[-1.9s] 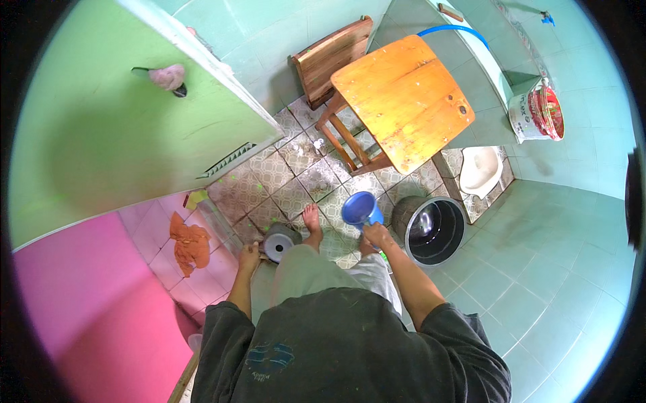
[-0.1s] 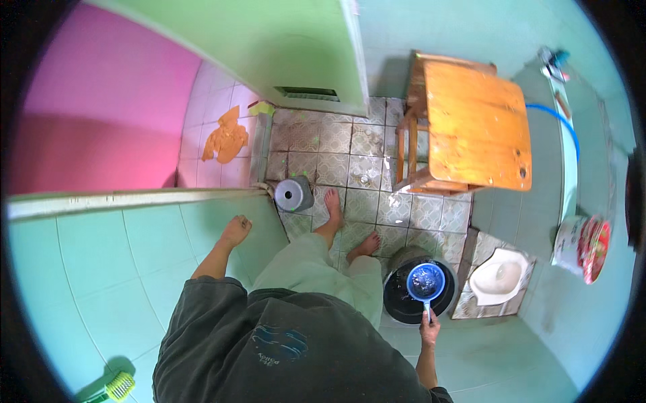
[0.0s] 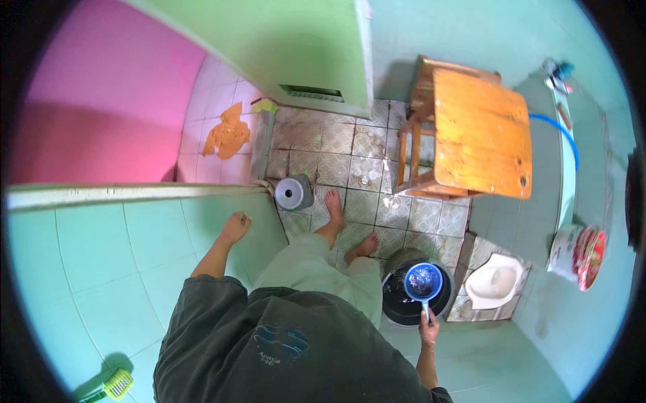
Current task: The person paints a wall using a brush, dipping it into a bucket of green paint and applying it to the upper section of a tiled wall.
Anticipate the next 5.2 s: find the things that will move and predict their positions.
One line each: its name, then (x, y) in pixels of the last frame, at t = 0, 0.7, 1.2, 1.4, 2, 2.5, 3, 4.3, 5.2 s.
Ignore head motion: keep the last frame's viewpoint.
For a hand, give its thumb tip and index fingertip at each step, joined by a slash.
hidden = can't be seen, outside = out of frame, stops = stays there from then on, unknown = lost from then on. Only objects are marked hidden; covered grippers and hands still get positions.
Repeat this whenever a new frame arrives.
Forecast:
blue plastic water dipper: (423, 283) (342, 185) (295, 179) (290, 176) (279, 151) (274, 153) (275, 155) (263, 169) (284, 140)
left hand: (250, 218)/(244, 220) (174, 203)/(176, 203) (111, 207)/(109, 208) (97, 208)/(96, 207) (98, 203)/(94, 203) (98, 202)/(95, 203) (99, 202)/(95, 203) (178, 254)/(177, 257) (194, 236)/(195, 241)
right hand: (425, 312)/(428, 308) (366, 191)/(371, 183) (310, 176)/(312, 170) (302, 171)/(306, 165) (289, 142)/(295, 138) (285, 142)/(289, 138) (285, 144)/(289, 141) (273, 164)/(277, 158) (294, 134)/(297, 130)

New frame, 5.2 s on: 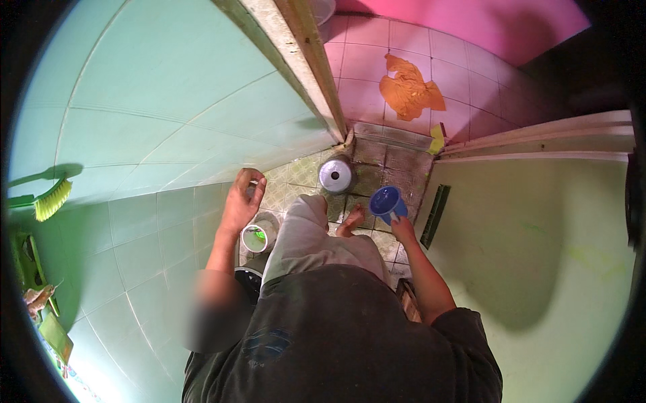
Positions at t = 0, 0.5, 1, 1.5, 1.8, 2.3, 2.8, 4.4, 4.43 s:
blue plastic water dipper: (388, 204) (397, 208) (397, 208) (395, 204) (403, 200) (410, 201) (413, 208) (406, 262) (407, 261)
left hand: (264, 180)/(260, 178) (291, 179)/(287, 176) (303, 182)/(298, 178) (311, 167)/(307, 163) (322, 164)/(317, 161) (324, 166)/(320, 164) (337, 167)/(331, 165) (349, 154)/(341, 151) (349, 154)/(341, 151)
right hand: (391, 219)/(396, 217) (400, 223)/(406, 221) (399, 224)/(405, 222) (397, 219)/(402, 217) (402, 215)/(407, 213) (409, 214)/(414, 214) (412, 220)/(411, 225) (406, 272)/(402, 275) (406, 272)/(402, 275)

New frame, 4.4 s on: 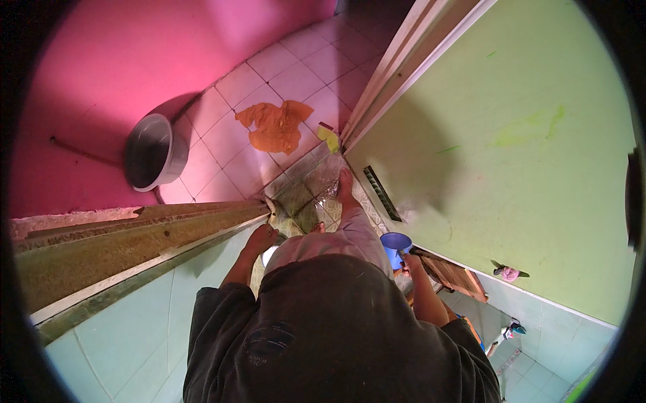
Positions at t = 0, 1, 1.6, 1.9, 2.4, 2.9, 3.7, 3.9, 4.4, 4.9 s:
blue plastic water dipper: (396, 248) (375, 221) (378, 217) (375, 211) (379, 205) (369, 192) (368, 194) (369, 195) (374, 194) (363, 211)
left hand: (278, 231)/(271, 233) (264, 242)/(259, 245) (267, 236)/(260, 239) (270, 239)/(263, 241) (271, 239)/(264, 243) (268, 252)/(262, 256) (266, 245)/(261, 249) (269, 248)/(263, 251) (270, 238)/(270, 244) (323, 215)/(327, 221)
right hand: (403, 254)/(402, 259) (381, 228)/(382, 234) (380, 219)/(382, 227) (379, 213)/(381, 223) (376, 213)/(378, 218) (363, 206)/(366, 208) (368, 212)/(373, 207) (371, 202)/(376, 207) (377, 206)/(381, 208) (374, 257)/(375, 235)

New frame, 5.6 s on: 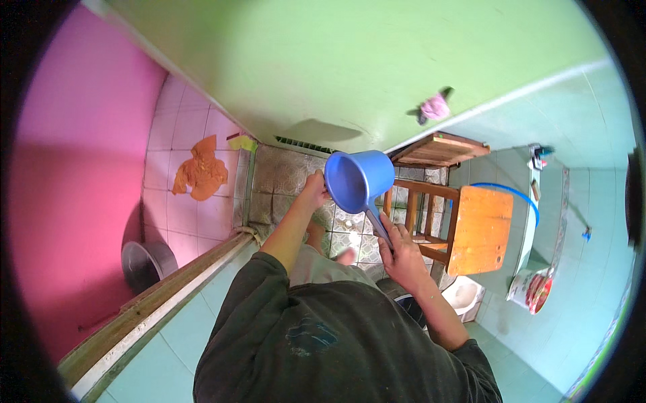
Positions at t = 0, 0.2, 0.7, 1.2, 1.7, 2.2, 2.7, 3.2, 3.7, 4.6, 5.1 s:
blue plastic water dipper: (359, 181) (382, 202) (397, 251) (397, 285) (398, 323) (397, 331) (396, 316) (398, 306) (400, 297) (450, 276) (458, 280)
left hand: (323, 171)/(332, 173) (336, 186)/(341, 190) (339, 186)/(340, 181) (352, 210)/(346, 206) (400, 273)/(394, 271) (408, 275)/(399, 271) (388, 258)/(385, 258) (373, 250)/(372, 246) (381, 271)/(382, 263) (442, 285)/(437, 290) (449, 288)/(444, 288)
right hand: (383, 242)/(387, 216) (399, 263)/(407, 240) (407, 300)/(413, 281) (391, 314)/(398, 304) (385, 339)/(388, 337) (389, 340)/(388, 340) (399, 315)/(398, 316) (405, 303)/(401, 303) (400, 306)/(395, 305) (427, 310)/(431, 301) (451, 288)/(452, 282)

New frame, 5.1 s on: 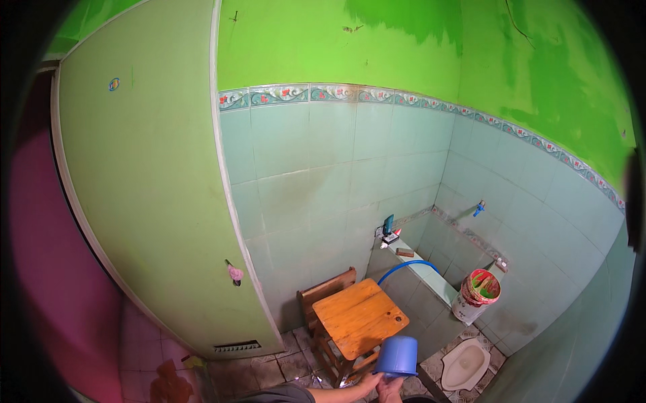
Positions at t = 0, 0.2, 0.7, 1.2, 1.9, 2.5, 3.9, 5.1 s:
blue plastic water dipper: (397, 358) (386, 343) (399, 346) (405, 354) (404, 369) outside outside hidden
orange wooden stool: (358, 320) (358, 320) (358, 320) (358, 320) (358, 320) (358, 320) (360, 321) (331, 339)
left hand: (384, 367)/(386, 371) (378, 355)/(381, 360) (391, 357)/(397, 362) (401, 363)/(406, 372) (411, 389)/(407, 395) (356, 377)/(348, 388) (312, 324)/(329, 332) (275, 360)/(288, 360)
right hand: (399, 367)/(393, 363) (395, 365)/(390, 367) (390, 366)/(396, 360) (388, 389)/(397, 377) (388, 397)/(398, 391) outside outside (410, 330)/(407, 330)

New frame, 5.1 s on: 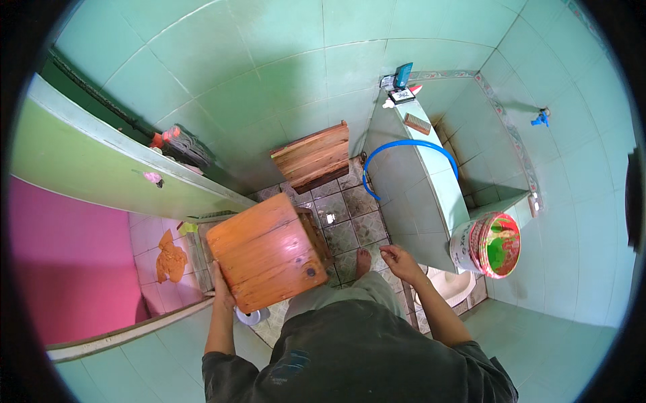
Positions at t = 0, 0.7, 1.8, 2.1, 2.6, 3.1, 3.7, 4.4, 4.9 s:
orange wooden stool: (268, 253) (239, 285) (256, 274) stops
red and white bucket of green paint: (487, 246) (487, 246) (487, 246) (487, 246) (487, 246) (484, 244) (485, 245) (490, 245) (469, 210)
wooden-handled paintbrush: (502, 234) (502, 234) (502, 234) (502, 234) (502, 234) (497, 235) (490, 236) (496, 233) (471, 200)
left hand: (215, 262)/(234, 257) (191, 300)/(211, 293) (206, 224)/(206, 222) (280, 218)/(281, 224) (400, 215)/(400, 223) (467, 237)/(460, 238) (474, 230)/(471, 234) (478, 231)/(475, 227) (454, 212)/(447, 204)

